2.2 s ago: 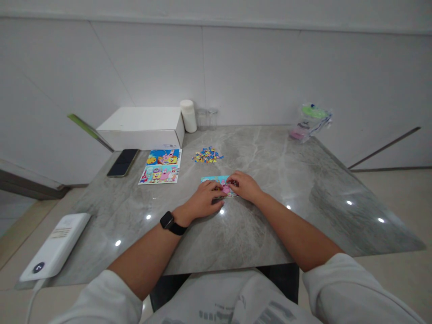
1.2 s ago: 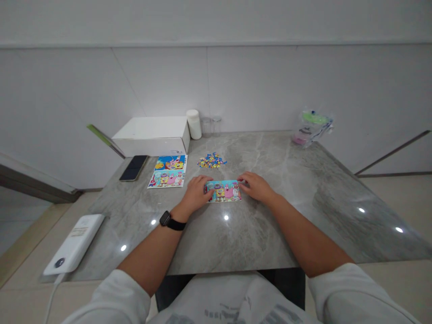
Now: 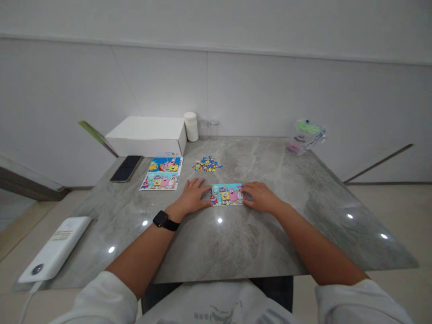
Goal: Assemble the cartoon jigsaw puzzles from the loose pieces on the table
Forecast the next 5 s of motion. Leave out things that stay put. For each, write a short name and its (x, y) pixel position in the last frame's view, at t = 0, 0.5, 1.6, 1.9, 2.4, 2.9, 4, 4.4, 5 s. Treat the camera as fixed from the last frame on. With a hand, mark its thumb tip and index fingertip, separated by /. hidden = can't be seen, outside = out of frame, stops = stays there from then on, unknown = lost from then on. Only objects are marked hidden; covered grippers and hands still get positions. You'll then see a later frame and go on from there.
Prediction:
assembled cartoon jigsaw puzzle: (227, 194) (258, 187) (267, 173) stops
pile of loose puzzle pieces: (207, 165) (207, 165) (207, 165) (207, 165) (207, 165) (206, 164) (214, 173) stops
left hand: (211, 205)/(212, 188) (246, 195)/(245, 181) (258, 177)/(258, 166) (238, 169)/(240, 162) (186, 173)/(187, 165) (200, 171)/(198, 159) (204, 169)/(207, 162) (208, 163)/(210, 160) (207, 169)/(214, 169)
right hand: (244, 202)/(240, 194) (273, 196)/(269, 187) (281, 178)/(278, 173) (277, 175)/(273, 170) (231, 184)/(227, 180) (212, 170)/(213, 161) (228, 172)/(225, 165) (231, 173)/(228, 171) (226, 170)/(224, 168)

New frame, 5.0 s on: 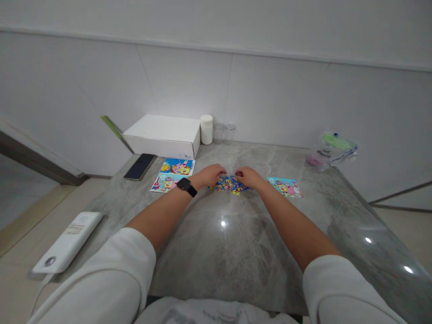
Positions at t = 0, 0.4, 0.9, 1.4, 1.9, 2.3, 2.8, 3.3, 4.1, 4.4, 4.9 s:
dark blue cartoon picture card: (177, 167) (177, 167) (176, 167) (178, 157) (175, 195) (179, 186) (179, 183) (178, 185) (169, 184) stops
light blue cartoon picture card: (168, 184) (175, 184) (169, 191) (176, 175) (178, 168) stops
left hand: (219, 176)/(226, 176) (176, 185)/(177, 178) (164, 203)/(167, 195) (173, 185)/(175, 178) (172, 187)/(172, 179) (176, 183)/(176, 175) (178, 180)/(177, 173) (176, 176)/(173, 168) (205, 188)/(209, 185) (207, 190)/(212, 186) (208, 191)/(212, 188)
right hand: (238, 178)/(236, 176) (220, 174)/(219, 173) (185, 174)/(184, 171) (193, 155)/(191, 152) (175, 211)/(171, 208) (178, 205)/(178, 200) (177, 203)/(177, 196) (198, 198)/(195, 192) (223, 178)/(223, 177) (228, 174)/(228, 174) (229, 174)/(229, 173)

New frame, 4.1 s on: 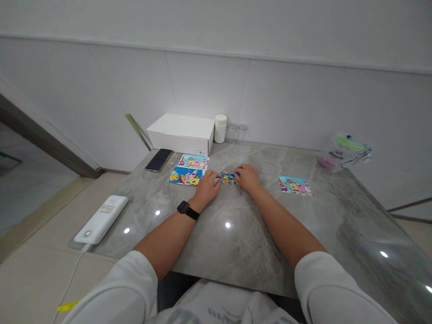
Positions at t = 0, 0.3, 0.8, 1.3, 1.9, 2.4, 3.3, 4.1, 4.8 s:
yellow puzzle piece: hidden hidden hidden hidden (238, 181) (234, 189) (223, 198) stops
left hand: (219, 181)/(223, 179) (221, 183)/(225, 180) (222, 184)/(226, 181) (224, 186)/(228, 183) (229, 187)/(230, 183) (234, 191)/(232, 193) (222, 196)/(221, 197) (228, 186)/(225, 175) (221, 183)/(222, 178)
right hand: (235, 174)/(235, 174) (240, 171)/(239, 171) (241, 170)/(240, 170) (239, 170)/(238, 170) (238, 183)/(239, 181) (236, 192)/(236, 188) (239, 195)/(234, 192) (244, 189)/(245, 178) (251, 190)/(251, 186)

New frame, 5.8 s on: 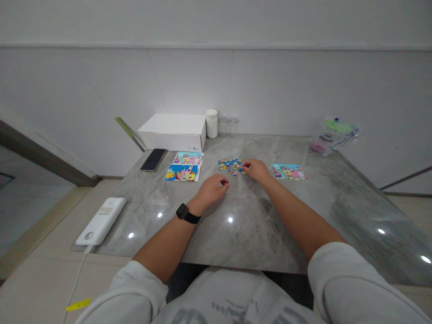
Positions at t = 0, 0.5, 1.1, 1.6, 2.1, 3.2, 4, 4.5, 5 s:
yellow and dark puzzle piece: (244, 167) (235, 183) (232, 185) (233, 191) (251, 190) (253, 199) stops
left hand: (228, 186)/(228, 186) (232, 186)/(231, 185) (231, 184)/(227, 189) (231, 186)/(229, 191) (220, 187)/(225, 184) (221, 185)/(222, 184) (220, 178)/(221, 169) (219, 181)/(222, 171) (217, 181)/(222, 168)
right hand: (244, 168)/(242, 168) (235, 184)/(238, 186) (235, 190)/(232, 184) (234, 192)/(232, 189) (253, 193)/(252, 190) (255, 195)/(255, 195) (238, 179)/(235, 176) stops

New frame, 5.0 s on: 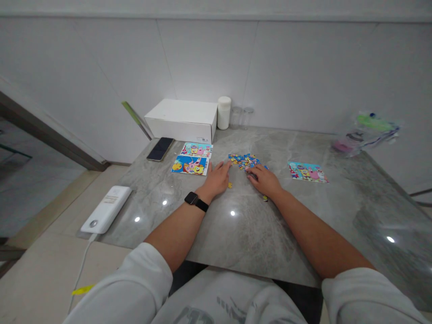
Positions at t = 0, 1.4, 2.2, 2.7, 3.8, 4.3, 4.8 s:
yellow and blue puzzle piece: hidden (237, 177) (235, 186) (229, 190) stops
left hand: (226, 176)/(233, 162) (239, 180)/(237, 176) (228, 178)/(229, 177) (223, 184)/(231, 187) (227, 187)/(230, 186) stops
right hand: (249, 177)/(246, 172) (242, 183)/(240, 172) (237, 189)/(235, 186) (233, 192)/(230, 192) stops

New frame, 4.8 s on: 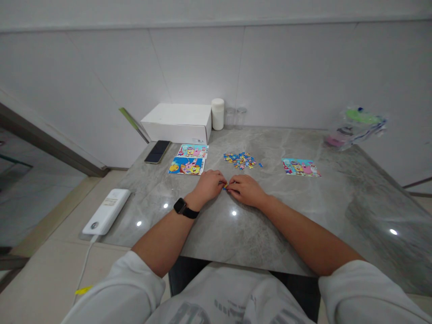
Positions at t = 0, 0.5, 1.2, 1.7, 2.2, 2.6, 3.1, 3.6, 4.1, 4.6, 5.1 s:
small blue and yellow puzzle piece: hidden hidden hidden hidden (235, 166) (233, 170) (236, 173) (243, 183) (241, 187) (229, 187) (228, 186)
left hand: (223, 184)/(226, 185) (223, 184)/(226, 183) (221, 178)/(225, 175) (219, 176)/(224, 172) (221, 177)/(225, 173) (220, 176)/(224, 172) (219, 176)/(224, 172) (222, 179)/(226, 175) (221, 183)/(224, 179) (223, 188)/(226, 184) (223, 188)/(226, 184)
right hand: (229, 191)/(226, 191) (229, 191)/(226, 191) (249, 163)/(245, 161) (241, 160)/(238, 159) (237, 168)/(235, 168) (236, 169)/(232, 168) (238, 172)/(235, 171) (245, 185)/(243, 183) (243, 188)/(241, 186) (231, 190)/(230, 188) (229, 191)/(229, 188)

